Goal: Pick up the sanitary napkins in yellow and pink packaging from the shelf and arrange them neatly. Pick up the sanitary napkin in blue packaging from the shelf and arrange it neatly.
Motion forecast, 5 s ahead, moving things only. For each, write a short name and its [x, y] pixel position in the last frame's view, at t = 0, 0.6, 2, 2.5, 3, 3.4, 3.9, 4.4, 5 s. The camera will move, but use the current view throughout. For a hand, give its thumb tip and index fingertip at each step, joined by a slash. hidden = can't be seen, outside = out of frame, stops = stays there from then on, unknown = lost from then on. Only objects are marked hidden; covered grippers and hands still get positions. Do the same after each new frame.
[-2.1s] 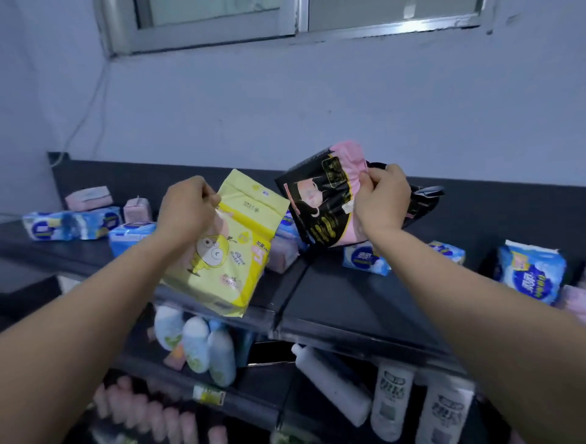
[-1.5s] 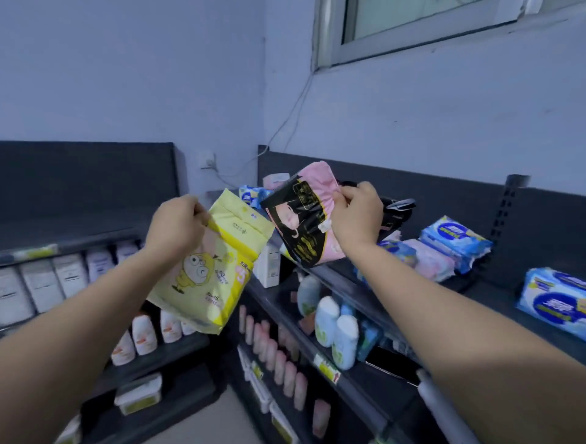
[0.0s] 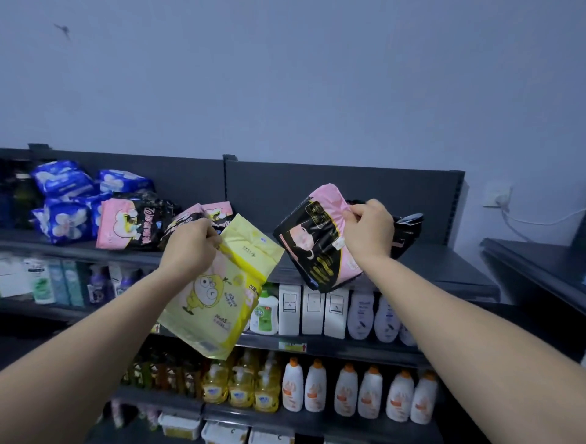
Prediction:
yellow sanitary napkin pack: [223, 288] [256, 233] [237, 225] [237, 225] [237, 225] [237, 225] [237, 225] [237, 225] hidden
black and pink napkin pack: [319, 238] [313, 192] [239, 173] [174, 179] [157, 192] [145, 179] [171, 196] hidden hidden
black and pink napkin pack: [406, 233] [369, 186] [281, 164] [203, 166] [191, 192] [189, 190] [196, 193] hidden hidden
left hand: [213, 233]/[214, 240] [244, 201]/[245, 206] [243, 194]/[238, 193] [167, 185]/[168, 174] [151, 201]/[150, 181] [179, 186]/[179, 188] [265, 208]/[267, 201] [364, 252]/[368, 237] [515, 298]/[520, 279]
right hand: [353, 208]/[348, 213] [338, 175]/[335, 176] [259, 164]/[260, 173] [189, 185]/[186, 179] [184, 212]/[181, 199] [206, 201]/[203, 195] [295, 219]/[302, 208] [416, 272]/[429, 257] outside

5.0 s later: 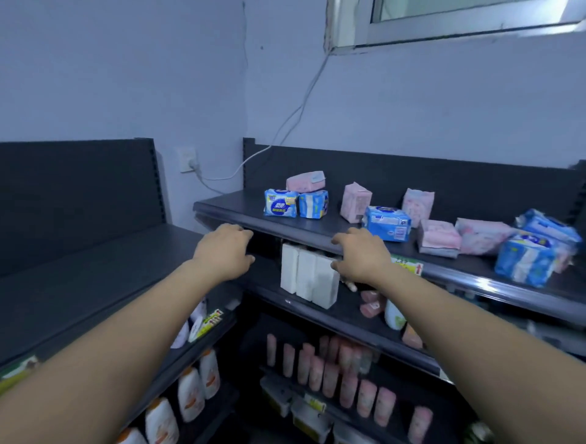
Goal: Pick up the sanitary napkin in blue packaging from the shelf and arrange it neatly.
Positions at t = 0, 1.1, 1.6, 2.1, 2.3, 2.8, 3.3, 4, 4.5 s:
blue sanitary napkin pack: [280, 203] [278, 206] [279, 212] [311, 226] [312, 231] [317, 229] [366, 221] [384, 248] [282, 254]
blue sanitary napkin pack: [313, 204] [313, 204] [313, 204] [313, 204] [313, 204] [324, 189] [358, 170] [381, 192] [271, 192]
blue sanitary napkin pack: [386, 223] [371, 219] [367, 218] [364, 216] [367, 216] [370, 215] [421, 200] [489, 241] [350, 196]
blue sanitary napkin pack: [526, 258] [526, 258] [526, 258] [526, 258] [526, 258] [526, 258] [526, 258] [565, 239] [389, 168]
left hand: [253, 255]/[247, 236] [284, 210]/[286, 193] [285, 211]/[277, 197] [332, 205]/[327, 196] [338, 210]/[335, 198] [335, 201]/[326, 207] [371, 187]/[365, 191] [401, 208]/[392, 215] [303, 209]/[291, 217]
right hand: [331, 260]/[332, 240] [368, 223]/[369, 208] [358, 221]/[365, 208] [358, 220]/[372, 206] [361, 220]/[372, 208] [377, 223]/[383, 204] [446, 197]/[446, 211] [530, 244]/[527, 244] [370, 196]/[367, 197]

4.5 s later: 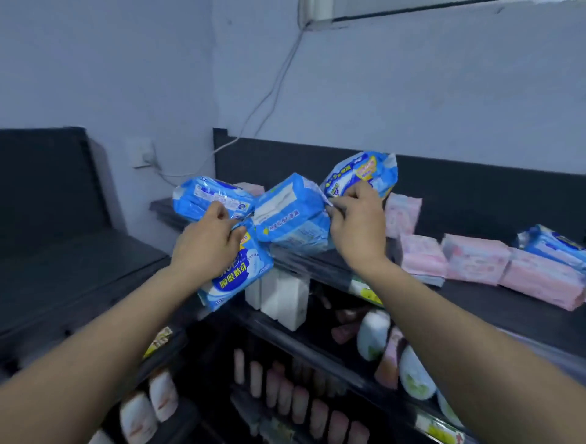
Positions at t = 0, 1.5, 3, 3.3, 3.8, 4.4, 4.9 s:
blue sanitary napkin pack: [236, 272] outside hidden hidden hidden hidden hidden
blue sanitary napkin pack: [212, 199] outside hidden hidden hidden hidden hidden
blue sanitary napkin pack: [291, 215] outside outside stops
blue sanitary napkin pack: [362, 174] outside hidden hidden hidden hidden hidden
left hand: [243, 224]/[232, 233] outside [99, 297]/[98, 273] [233, 309]/[231, 280] [444, 327]/[435, 291] outside outside
right hand: [334, 210]/[330, 211] outside [188, 308]/[207, 280] [330, 337]/[341, 303] outside outside outside

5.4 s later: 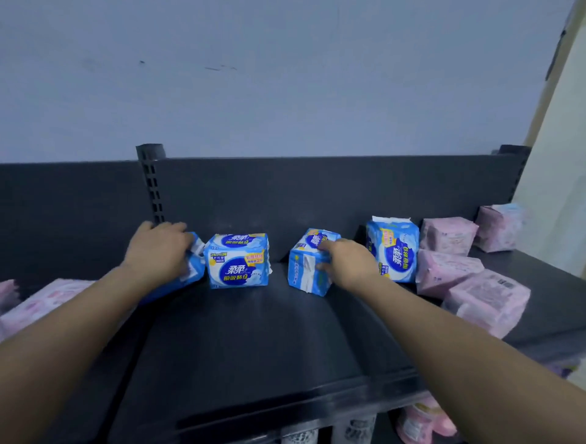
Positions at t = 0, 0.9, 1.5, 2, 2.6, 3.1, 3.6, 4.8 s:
blue sanitary napkin pack: [179, 270] [209, 300] outside hidden hidden hidden hidden hidden
blue sanitary napkin pack: [238, 260] [233, 222] outside hidden hidden hidden hidden hidden
blue sanitary napkin pack: [311, 261] [298, 235] outside hidden hidden hidden hidden hidden
blue sanitary napkin pack: [394, 248] [336, 249] [70, 270] hidden hidden hidden hidden hidden
left hand: [187, 257]/[186, 248] [231, 247]/[220, 249] outside unknown
right hand: [317, 262]/[321, 246] [339, 227]/[337, 239] [52, 286]/[38, 292] unknown

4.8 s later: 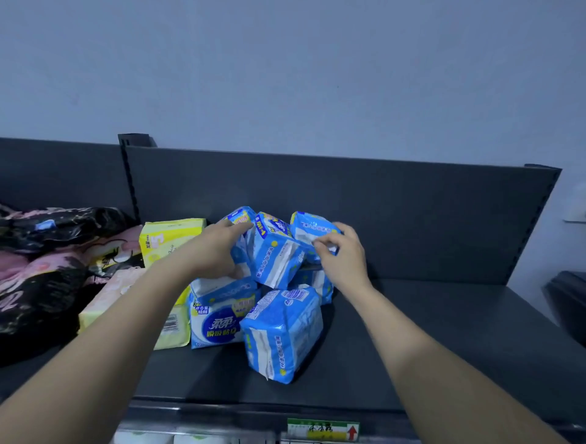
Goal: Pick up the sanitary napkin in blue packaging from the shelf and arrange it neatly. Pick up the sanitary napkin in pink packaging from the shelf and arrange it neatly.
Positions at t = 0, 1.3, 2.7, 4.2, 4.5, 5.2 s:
left hand: [243, 274]/[251, 221] outside outside unknown
right hand: [318, 246]/[314, 250] outside unknown

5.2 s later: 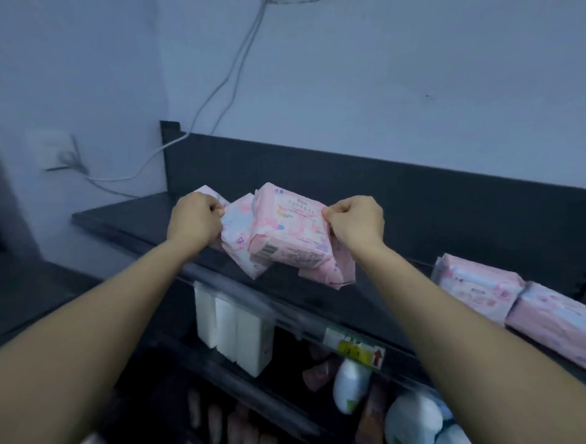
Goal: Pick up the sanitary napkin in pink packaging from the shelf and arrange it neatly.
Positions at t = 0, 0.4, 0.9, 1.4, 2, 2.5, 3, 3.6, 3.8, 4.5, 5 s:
pink sanitary napkin pack: [211, 201] outside outside outside outside outside hidden hidden hidden hidden hidden
pink sanitary napkin pack: [290, 226] outside outside outside outside outside hidden hidden hidden hidden hidden
pink sanitary napkin pack: [240, 233] outside outside outside outside outside hidden hidden hidden hidden hidden
pink sanitary napkin pack: [334, 267] [141, 293] outside outside outside outside outside hidden hidden hidden hidden
pink sanitary napkin pack: [478, 287] [478, 287] [478, 287] [478, 287] [478, 287] [478, 287] [478, 287] [478, 287] [478, 287] [487, 297] outside
pink sanitary napkin pack: [551, 320] [551, 320] [551, 320] [551, 320] [551, 320] [551, 320] [551, 320] [551, 320] [551, 320] [571, 328] outside
left hand: [213, 212]/[218, 224] outside outside outside outside outside [150, 253]/[139, 236] [367, 258]/[361, 235] [415, 264]/[408, 244] [494, 306]/[475, 271] outside
right hand: [328, 210]/[321, 218] [116, 224]/[118, 236] outside outside outside outside/[7, 238] [228, 264]/[238, 243] [459, 297]/[466, 275] [518, 314]/[527, 293] outside outside

